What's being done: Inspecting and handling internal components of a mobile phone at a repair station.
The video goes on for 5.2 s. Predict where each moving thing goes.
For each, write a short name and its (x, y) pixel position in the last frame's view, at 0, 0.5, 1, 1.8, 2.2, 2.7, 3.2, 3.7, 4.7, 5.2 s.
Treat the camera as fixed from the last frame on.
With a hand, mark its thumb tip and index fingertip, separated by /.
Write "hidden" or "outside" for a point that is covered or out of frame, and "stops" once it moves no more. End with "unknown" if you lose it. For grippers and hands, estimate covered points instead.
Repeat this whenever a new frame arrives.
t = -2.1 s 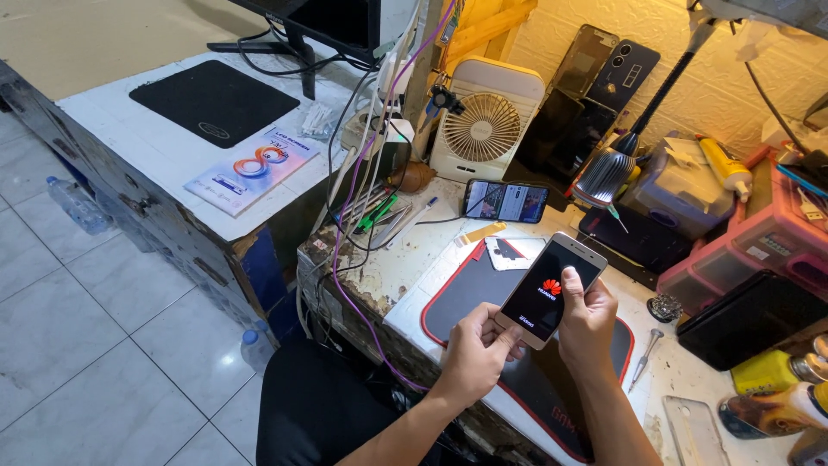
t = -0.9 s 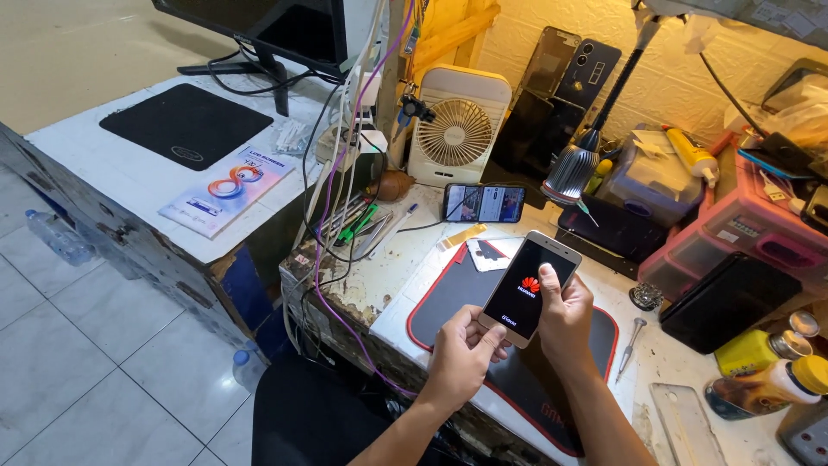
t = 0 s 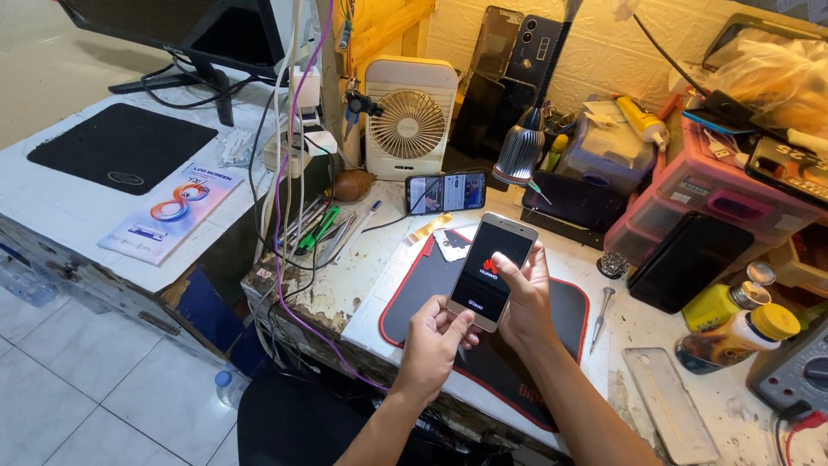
left hand: (472, 312)/(469, 312) (471, 314)/(472, 311) (463, 317)/(462, 316) (465, 323)/(465, 328) stops
right hand: (496, 257)/(519, 242) (493, 268)/(504, 237) (492, 283)/(497, 243) (495, 289)/(518, 242) (491, 288)/(514, 240) (495, 287)/(515, 241) stops

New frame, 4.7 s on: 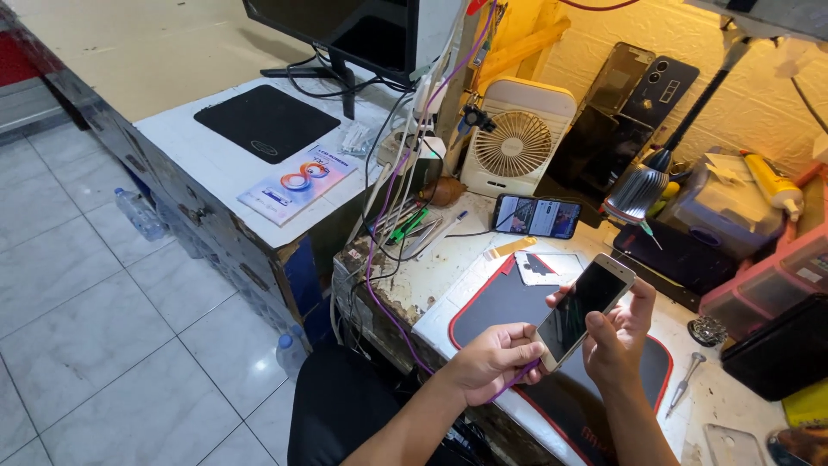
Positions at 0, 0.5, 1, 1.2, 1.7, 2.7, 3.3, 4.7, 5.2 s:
left hand: (544, 347)/(541, 353) (544, 348)/(541, 353) (543, 346)/(540, 352) (543, 345)/(541, 351) (552, 344)/(559, 344) (552, 347)/(572, 352) (566, 356)/(567, 363) stops
right hand: (590, 316)/(617, 279) (592, 319)/(615, 279) (589, 317)/(617, 278) (589, 316)/(617, 278) (570, 307)/(610, 286) (579, 289)/(632, 281) (613, 283)/(623, 268) (611, 278)/(586, 273) (600, 280)/(584, 278)

